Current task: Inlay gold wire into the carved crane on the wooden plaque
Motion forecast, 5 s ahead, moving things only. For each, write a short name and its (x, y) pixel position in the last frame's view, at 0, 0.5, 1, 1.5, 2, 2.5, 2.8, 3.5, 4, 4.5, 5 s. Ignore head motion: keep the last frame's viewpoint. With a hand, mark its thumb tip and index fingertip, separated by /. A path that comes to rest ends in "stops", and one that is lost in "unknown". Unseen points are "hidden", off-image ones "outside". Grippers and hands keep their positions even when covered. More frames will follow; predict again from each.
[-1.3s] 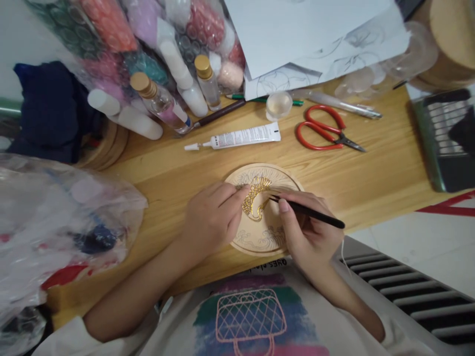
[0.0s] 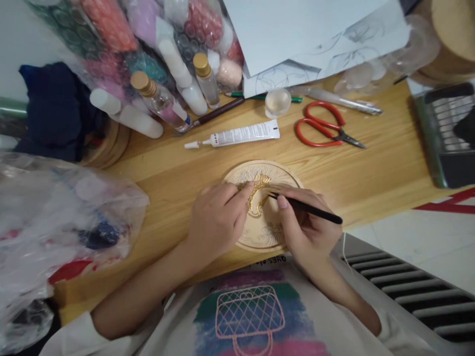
black tweezers: (307, 208) (306, 208) (311, 205) (304, 168) (294, 170) (291, 174) (290, 176) (290, 175) (290, 175) (291, 176) (296, 171)
right hand: (278, 201)/(279, 194) (278, 202)/(279, 193) (283, 198)/(283, 191) (275, 176)/(268, 172) (269, 178)/(261, 174) (266, 177)/(258, 179) (266, 176)/(259, 177) (266, 177)/(261, 177) (266, 177)/(262, 176) (266, 178)/(261, 175) (271, 173)/(266, 172)

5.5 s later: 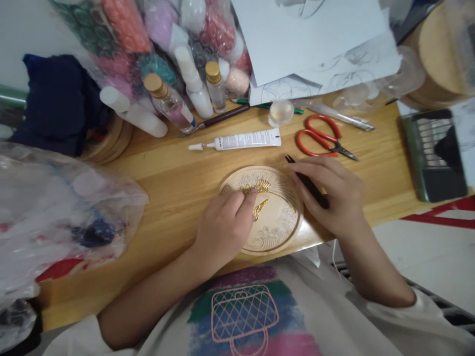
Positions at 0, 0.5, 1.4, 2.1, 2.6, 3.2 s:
red-handled scissors: (326, 140) (326, 139) hidden (298, 166) (295, 168) (294, 169)
right hand: (293, 180)/(283, 170) (312, 153)/(316, 128) unknown

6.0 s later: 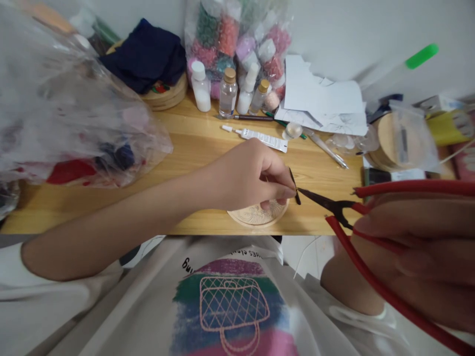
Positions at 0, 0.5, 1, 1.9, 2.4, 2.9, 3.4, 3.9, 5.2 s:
red-handled scissors: (408, 242) hidden hidden (324, 180) stops
white glue tube: (263, 139) (263, 139) (263, 139) (263, 139) (263, 139) (263, 139) (248, 136) (260, 138) (267, 139)
small white glue cap: (227, 128) (227, 128) (227, 128) (227, 128) (227, 127) (227, 126) (227, 126) (237, 130) (242, 130)
thin gold wire: (292, 190) (290, 188) (274, 181) (274, 156) (262, 159) (239, 135) hidden hidden (260, 125)
left hand: (289, 196)/(296, 206) (284, 194)/(291, 204) (272, 186)/(273, 196) (293, 156)/(281, 162) (322, 142)/(298, 148) (286, 86)/(284, 92) (216, 158)/(221, 163) (241, 138)/(244, 143) (243, 137)/(245, 137)

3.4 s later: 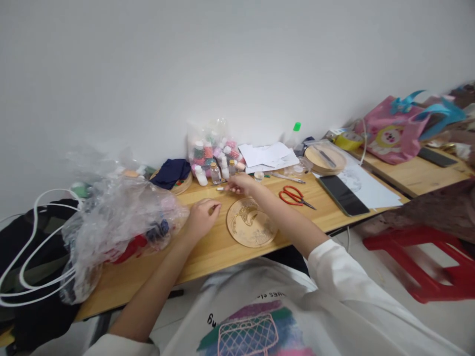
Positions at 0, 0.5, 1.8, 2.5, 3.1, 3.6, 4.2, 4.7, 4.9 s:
white glue tube: (235, 189) (243, 188) stops
left hand: (218, 205)/(222, 208) (230, 191)/(233, 193) stops
right hand: (223, 169)/(223, 171) (250, 184)/(249, 185) (250, 203)/(256, 202) (252, 205)/(255, 202) stops

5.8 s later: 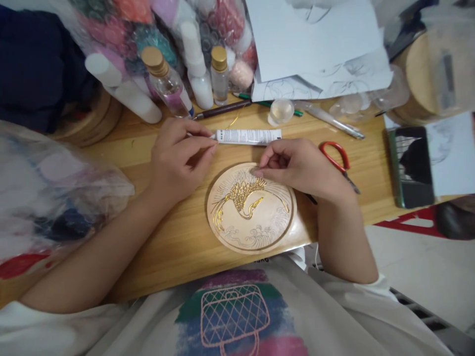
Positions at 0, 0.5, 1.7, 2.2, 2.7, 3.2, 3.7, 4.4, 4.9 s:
white glue tube: (248, 136) (248, 136) (255, 138) (286, 129) (372, 122) (334, 163) (321, 165) (322, 168) (321, 169)
small white glue cap: (210, 137) (210, 137) (204, 136) (214, 146) (212, 144) hidden hidden hidden hidden
left hand: (215, 147)/(219, 146) (215, 147)/(219, 146) (208, 143)/(213, 151) (219, 156)/(225, 162) (216, 151)/(221, 157) (225, 158)/(228, 164) (228, 168)/(231, 175) stops
right hand: (255, 175)/(262, 172) (252, 179)/(262, 173) (269, 148)/(275, 132) (293, 110)/(272, 122) (392, 95)/(367, 114) (312, 142)/(310, 155) (292, 150)/(294, 166) stops

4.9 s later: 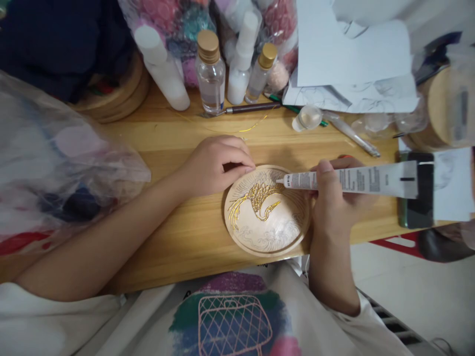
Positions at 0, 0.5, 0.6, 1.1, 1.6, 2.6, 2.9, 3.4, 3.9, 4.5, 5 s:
white glue tube: (349, 181) (351, 182) (351, 182) (354, 183) (354, 183) (356, 182) (352, 181) (349, 182) (349, 182) (356, 170) (362, 170)
left hand: (254, 168)/(253, 176) (255, 167)/(254, 176) (255, 167)/(254, 176) (255, 167)/(254, 176) (255, 168)/(253, 174) (255, 167)/(253, 174) (254, 167)/(253, 175) (254, 167)/(253, 176) (255, 167)/(254, 175) (233, 138)/(234, 142) (250, 152)/(249, 159)
right hand: (322, 160)/(317, 175) (322, 161)/(321, 175) (323, 161)/(320, 175) (326, 161)/(324, 176) (328, 163)/(324, 176) (328, 162)/(325, 174) (323, 163)/(320, 176) (319, 164)/(318, 176) (318, 163)/(317, 177) (394, 144)/(354, 167) (391, 137)/(361, 169)

